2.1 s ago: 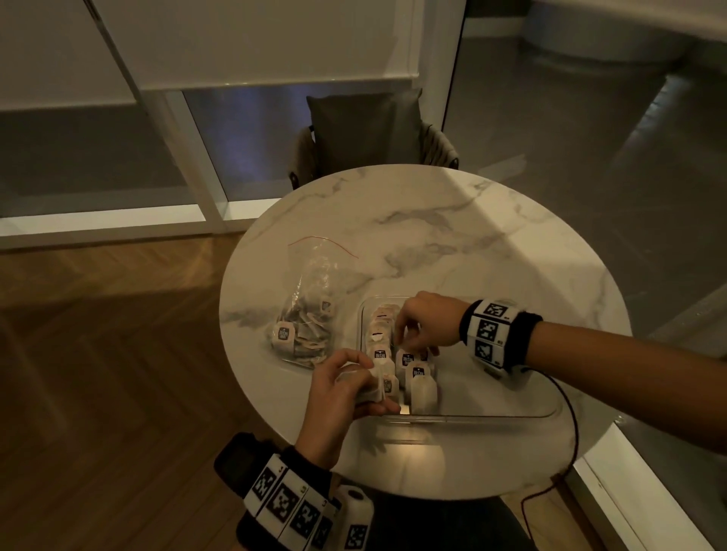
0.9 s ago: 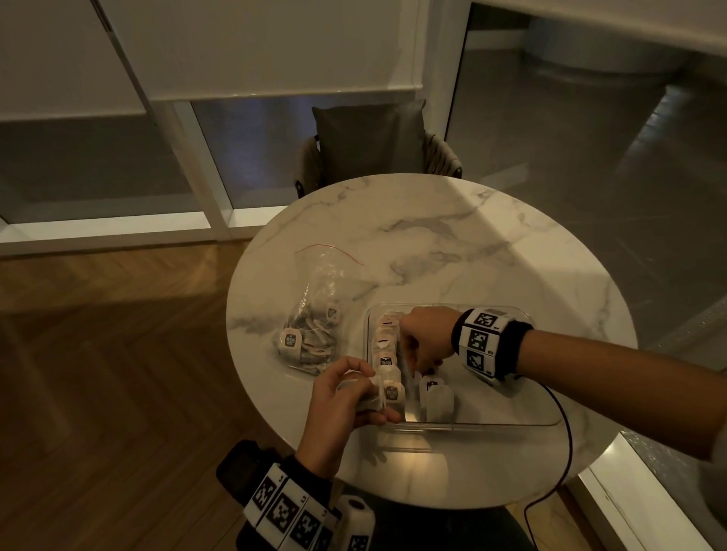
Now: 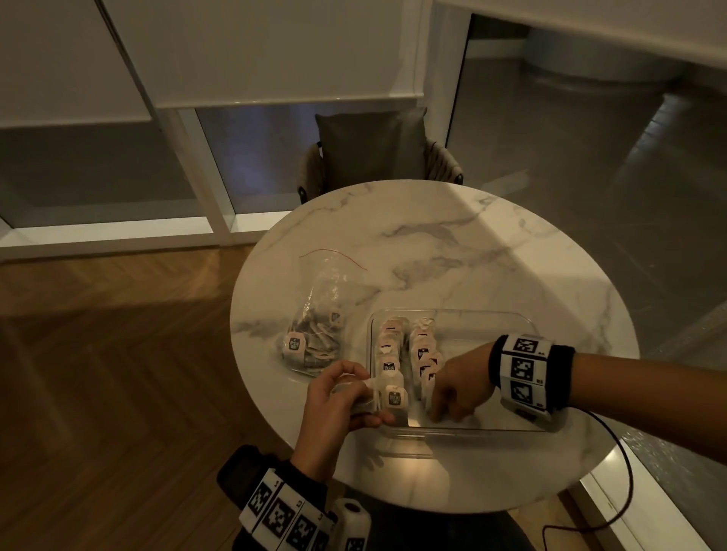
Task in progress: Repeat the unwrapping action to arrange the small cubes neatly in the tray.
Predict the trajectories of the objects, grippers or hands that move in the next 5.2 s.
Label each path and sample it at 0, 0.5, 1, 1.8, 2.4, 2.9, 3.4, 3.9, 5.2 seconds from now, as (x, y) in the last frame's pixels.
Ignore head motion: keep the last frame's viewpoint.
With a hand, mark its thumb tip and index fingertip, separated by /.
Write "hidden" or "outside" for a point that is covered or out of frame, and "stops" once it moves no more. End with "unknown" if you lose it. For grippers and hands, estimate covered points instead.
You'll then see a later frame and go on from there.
small white packet: (362, 395) (363, 398) (366, 398) (366, 399) (403, 368) (426, 365) (429, 379) (447, 366) (448, 378)
left hand: (362, 389)/(370, 378) (364, 390)/(370, 380) (366, 389)/(374, 382) (365, 397)/(377, 386) (412, 379)/(392, 346) (406, 367)/(415, 370) (431, 375)/(439, 365) (448, 401)/(428, 354) (429, 384)/(428, 377)
right hand: (456, 416)/(434, 417) (456, 406)/(431, 409) (453, 409)/(427, 404) (441, 407)/(420, 406) (425, 381)/(426, 371) (440, 372)/(443, 364) (448, 368)/(445, 349) (445, 346)/(447, 346) (441, 375)/(442, 369)

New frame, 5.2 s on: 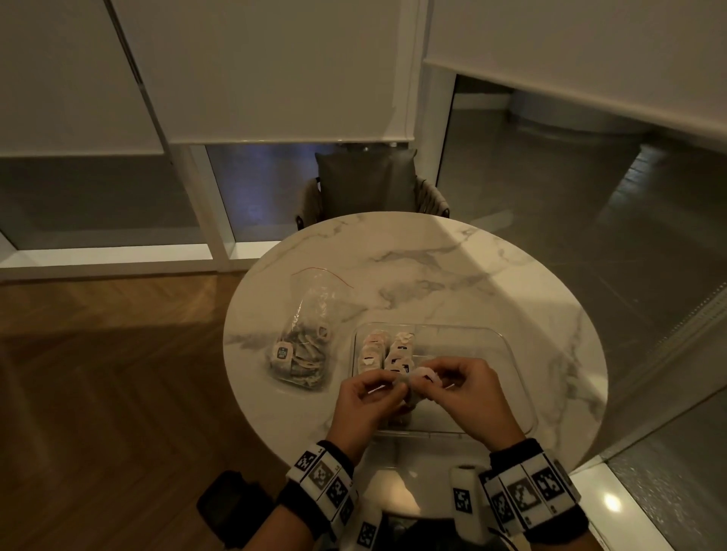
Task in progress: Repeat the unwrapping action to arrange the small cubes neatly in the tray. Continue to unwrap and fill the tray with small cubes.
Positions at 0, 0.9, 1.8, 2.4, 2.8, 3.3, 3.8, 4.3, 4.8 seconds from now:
clear zip bag of packets: (306, 336) (306, 336) (306, 336) (307, 328) (306, 317) (314, 320) (336, 347) (340, 359) (356, 342)
small white packet: (419, 379) (420, 377) (411, 418) (399, 413) stops
bunch of white packets: hidden hidden hidden hidden hidden hidden hidden (361, 348) (383, 319)
left hand: (404, 387)/(404, 383) (401, 379)/(404, 379) (360, 392)/(345, 377) (320, 354)/(264, 329) (302, 349)/(282, 339) (303, 360)/(287, 327) (319, 366)/(317, 329) (328, 374)/(325, 341) (334, 383)/(332, 345)
right hand: (413, 376)/(414, 370) (412, 382)/(423, 368) (412, 414)/(410, 408) (373, 367)/(373, 360) (377, 321)/(372, 311) (363, 258)/(345, 252) (366, 373)/(317, 311) (361, 383)/(339, 339) (360, 314)/(369, 313)

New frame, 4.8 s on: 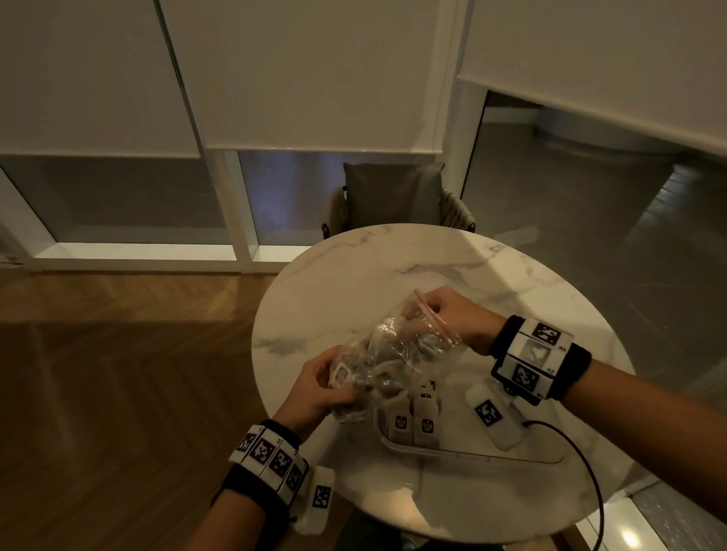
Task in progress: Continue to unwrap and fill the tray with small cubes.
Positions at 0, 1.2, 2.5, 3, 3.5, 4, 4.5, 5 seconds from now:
clear zip bag of packets: (389, 356) (342, 337) (340, 344) stops
bunch of white packets: (418, 335) (486, 325) (411, 394) (414, 402) (410, 404) (407, 400) stops
small white packet: hidden hidden hidden hidden (460, 387) (449, 383) (454, 390) (465, 354)
left hand: (366, 395)/(364, 357) (335, 373)/(320, 339) (415, 352)/(449, 370) (428, 401)/(444, 374) (436, 393)/(438, 379) (431, 380)/(434, 378) (431, 387)/(432, 383) (420, 369)/(427, 371)
right hand: (396, 329)/(403, 328) (480, 315)/(476, 321) (423, 390)/(421, 374) (436, 384)/(425, 366) (461, 378)/(462, 373) (448, 382)/(456, 382) (444, 387)/(447, 386) (464, 346)/(469, 346)

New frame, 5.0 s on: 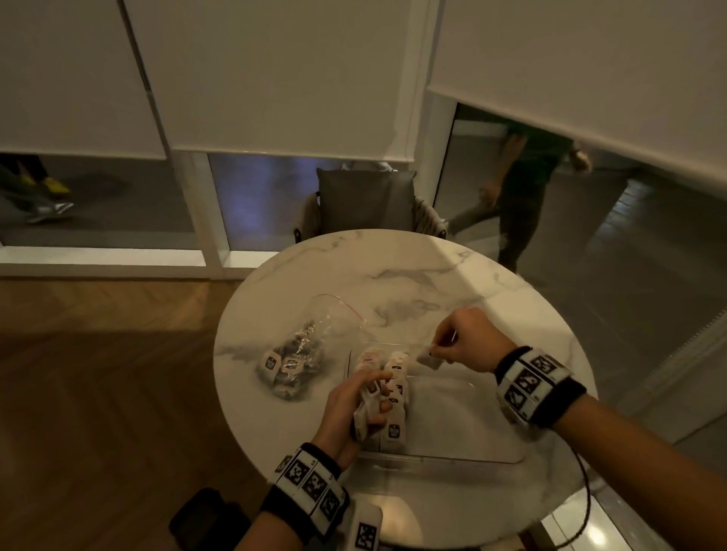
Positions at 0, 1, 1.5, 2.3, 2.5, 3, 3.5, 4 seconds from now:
small white packet: (431, 357) (418, 372) hidden hidden hidden hidden hidden (419, 373)
small white packet: hidden hidden (383, 383) (390, 371) (389, 367) (394, 368) (391, 365) (394, 359)
left hand: (384, 373)/(392, 375) (380, 377)/(389, 372) (377, 378)/(389, 371) (385, 384)/(387, 377) (384, 383)/(383, 375) (397, 390)/(394, 382) (397, 385)/(398, 378) (394, 380)/(396, 374)
right hand: (429, 349)/(434, 349) (404, 359)/(409, 356) (376, 388)/(378, 377) (383, 376)/(390, 370) (395, 356)/(398, 356) (392, 361)/(393, 357) (398, 367)/(399, 349) (402, 356)/(402, 344)

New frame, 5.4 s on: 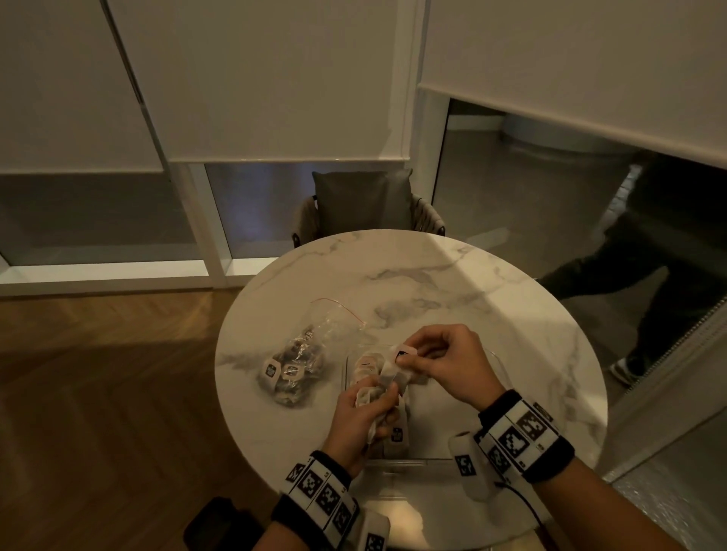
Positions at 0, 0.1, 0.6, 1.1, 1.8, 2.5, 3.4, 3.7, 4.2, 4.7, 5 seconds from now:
small white packet: (399, 365) (414, 348) (420, 378) (417, 370) (417, 367) stops
small white packet: hidden hidden hidden hidden (393, 400) (411, 386) (413, 371) (410, 374) (412, 376) stops
left hand: (400, 387)/(399, 388) (395, 384)/(399, 383) (387, 381)/(396, 377) (384, 381)/(396, 377) (385, 387)/(385, 364) (404, 388)/(406, 387) (400, 385)/(396, 378) (400, 389)/(399, 384) (400, 392)/(400, 389) (406, 388)/(404, 379) (404, 390)/(403, 382)
right hand: (397, 359)/(403, 351) (409, 341)/(413, 337) (419, 375)/(422, 366) (416, 358)/(414, 352) (396, 408)/(404, 392) (406, 390)/(408, 371) (410, 358)/(416, 356) (402, 382)/(405, 377) (402, 383)/(411, 383) (414, 384)/(417, 378) (422, 373)/(427, 368)

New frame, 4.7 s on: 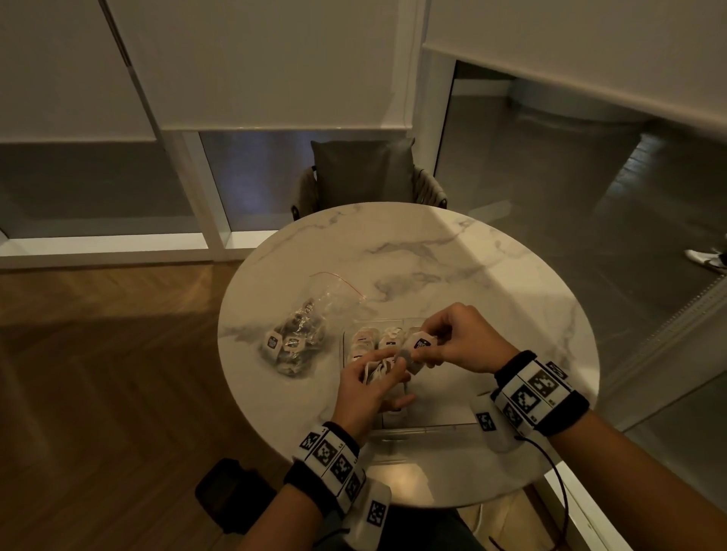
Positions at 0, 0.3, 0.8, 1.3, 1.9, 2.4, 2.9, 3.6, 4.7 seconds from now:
bunch of white packets: (378, 369) (376, 371) (358, 381) (359, 377) (360, 379) (362, 379) (355, 368) (374, 371) (363, 372)
small white packet: (417, 349) (415, 350) (425, 368) (415, 353) hidden hidden hidden (411, 352) (411, 352)
small white packet: hidden hidden hidden hidden (373, 370) (378, 370) (385, 356) (406, 322) (383, 340)
left hand: (404, 360)/(403, 351) (402, 362)/(401, 354) (365, 354)/(368, 337) (358, 353)/(368, 334) (363, 356)/(373, 336) (368, 352)/(385, 340) (365, 349)/(385, 342) (387, 355)/(390, 348) (387, 358)/(387, 353)
right hand: (412, 356)/(415, 350) (420, 345)/(426, 341) (428, 364)/(428, 355) (416, 347)/(415, 336) (372, 362)/(365, 350) (386, 366)/(386, 353) (389, 349)/(393, 342) (412, 316)/(397, 305) (386, 336)/(395, 333)

